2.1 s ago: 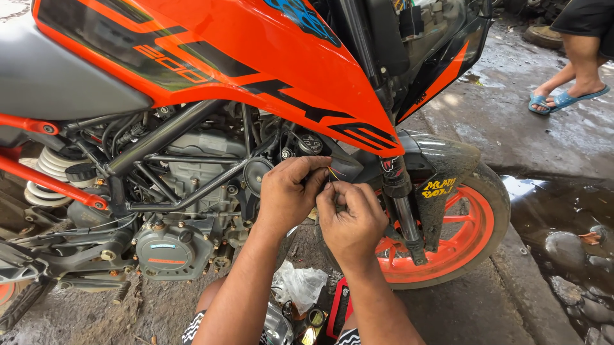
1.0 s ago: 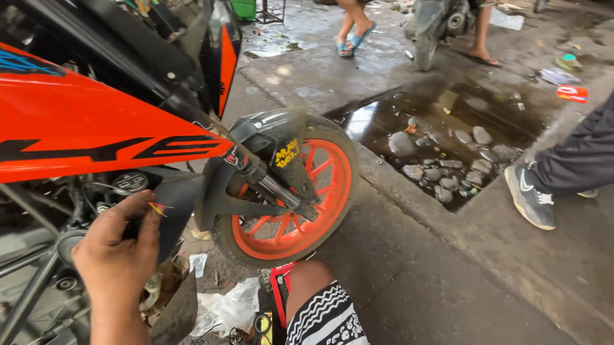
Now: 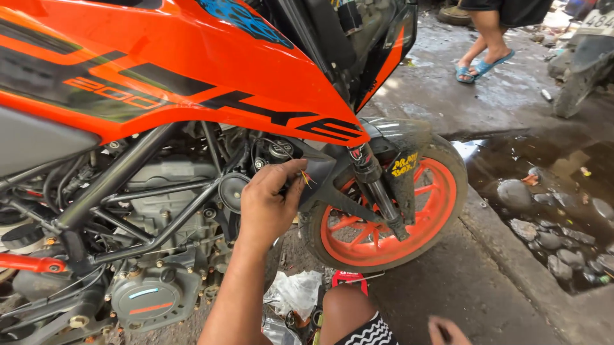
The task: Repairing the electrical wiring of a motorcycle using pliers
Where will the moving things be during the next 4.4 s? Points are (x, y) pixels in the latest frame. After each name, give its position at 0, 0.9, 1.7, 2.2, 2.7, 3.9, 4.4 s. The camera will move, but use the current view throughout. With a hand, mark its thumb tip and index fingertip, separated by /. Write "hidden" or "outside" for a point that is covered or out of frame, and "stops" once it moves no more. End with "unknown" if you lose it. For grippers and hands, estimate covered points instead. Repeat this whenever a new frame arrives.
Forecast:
thin black cable with red and yellow leads: (304, 176) (312, 175) (324, 182) (318, 179) (316, 177) (316, 172) (304, 152)
left hand: (302, 177)/(305, 166) (305, 184)/(314, 162) (295, 184)/(314, 170) (291, 186)/(311, 162) (289, 188)/(311, 164) (312, 174)/(312, 159) (316, 163)/(317, 152)
right hand: (430, 325)/(430, 317) (319, 181)/(323, 177) (313, 332)/(312, 337) (333, 344)/outside (317, 294)/(314, 286) (326, 181)/(323, 168) (331, 184)/(334, 179)

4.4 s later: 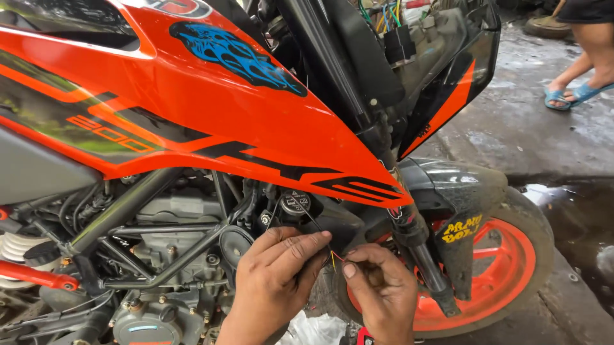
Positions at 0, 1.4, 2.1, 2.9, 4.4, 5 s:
thin black cable with red and yellow leads: (315, 224) (317, 232) (318, 234) (328, 269) (313, 248) (313, 248)
long red wire: hidden hidden hidden outside (302, 293) (304, 325)
left hand: (324, 250)/(327, 236) (328, 267)/(335, 257) (326, 269)/(333, 258) (325, 275)/(331, 265) (272, 326)/(282, 327) (295, 331)/(302, 313)
right hand: (348, 267)/(352, 261) (350, 269)/(343, 275) (348, 276)/(348, 275) outside outside (302, 332)/(301, 341)

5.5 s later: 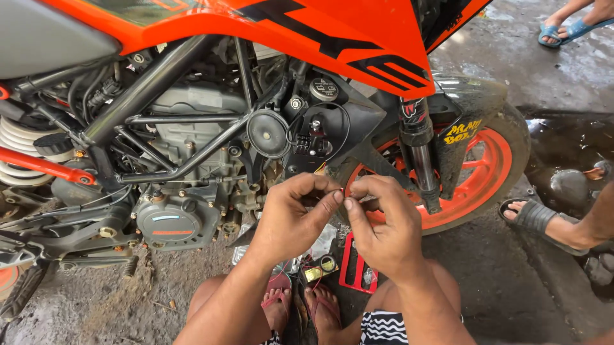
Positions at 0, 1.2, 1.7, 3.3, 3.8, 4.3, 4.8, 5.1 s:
long red wire: (343, 194) (326, 225) (345, 201) (328, 231) (313, 206) (313, 206) (315, 220) (292, 271)
cutting pliers with red and black handles: hidden hidden hidden hidden (338, 215) (341, 215) (339, 222) (400, 204)
left hand: (341, 193)/(341, 192) (331, 215)/(326, 221) (345, 205)/(347, 204) (328, 217)/(330, 221) (314, 212)/(316, 229) (318, 213)/(317, 220) (335, 218)/(300, 222) (307, 201)/(298, 219)
right hand: (349, 195)/(352, 185) (336, 216)/(323, 214) (357, 199)/(352, 199) (385, 300)/(386, 285) (341, 226)/(342, 195) (344, 224)/(344, 199) (335, 231)/(334, 204) (379, 192)/(373, 196)

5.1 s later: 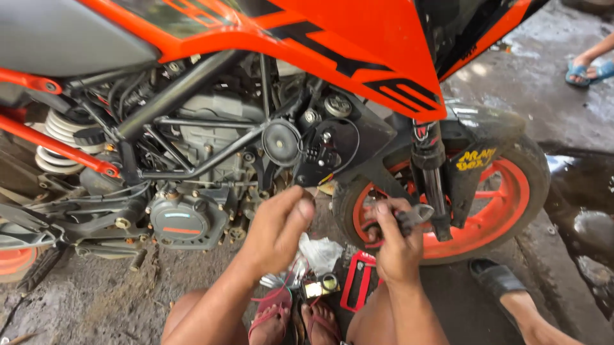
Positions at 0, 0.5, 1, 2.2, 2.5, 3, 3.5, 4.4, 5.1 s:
long red wire: (288, 273) (285, 248) (286, 248) (292, 243) (305, 224) (309, 235) (308, 213) (332, 192) (334, 201)
cutting pliers with red and black handles: (403, 220) (322, 198) (322, 189) (341, 190) (376, 190) (367, 200) (350, 215) (349, 224) (357, 226)
left hand: (309, 205)/(299, 223) (306, 186)/(307, 177) (306, 179)/(303, 179) (312, 181)/(312, 180) (320, 186)/(318, 184) (328, 189)/(327, 191) (321, 199)/(322, 202) (330, 196)/(331, 192) (329, 201)/(333, 193)
right hand: (382, 207)/(376, 211) (324, 175)/(324, 172) (329, 172)/(329, 168) (325, 171)/(342, 171) (343, 183)/(348, 178) (334, 188)/(335, 182) (335, 194)/(329, 194) (349, 199)/(340, 192) (345, 199)/(344, 198)

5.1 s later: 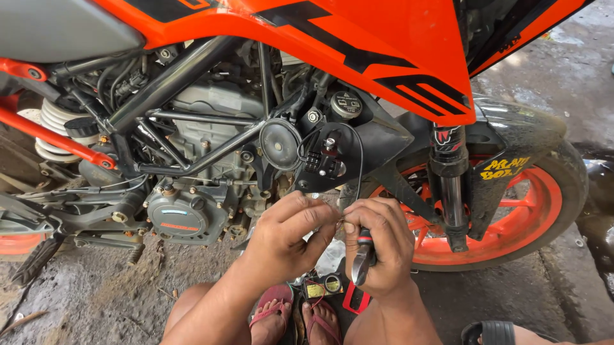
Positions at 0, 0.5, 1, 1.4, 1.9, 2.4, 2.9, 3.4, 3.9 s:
long red wire: (338, 222) (317, 258) (330, 220) (335, 219) (337, 225) (334, 216) (316, 263) (311, 266) (314, 273)
cutting pliers with red and black handles: (363, 254) (353, 253) (345, 255) (353, 249) (355, 246) (368, 244) (388, 232) (385, 231) (379, 238)
left hand: (332, 221)/(338, 213) (335, 227)/(332, 209) (331, 223)/(326, 229) (336, 222)/(335, 212) (331, 224)/(332, 225) (336, 215)/(331, 224) (342, 221)/(338, 230) (342, 226)/(336, 231) (345, 225)/(333, 235)
right hand: (352, 221)/(350, 219) (347, 220)/(343, 220) (345, 218)/(341, 218) (353, 217)/(344, 218) (352, 216)/(346, 217) (344, 224)/(352, 205) (352, 222)/(357, 217) (351, 224)/(349, 221) (351, 223)/(348, 223)

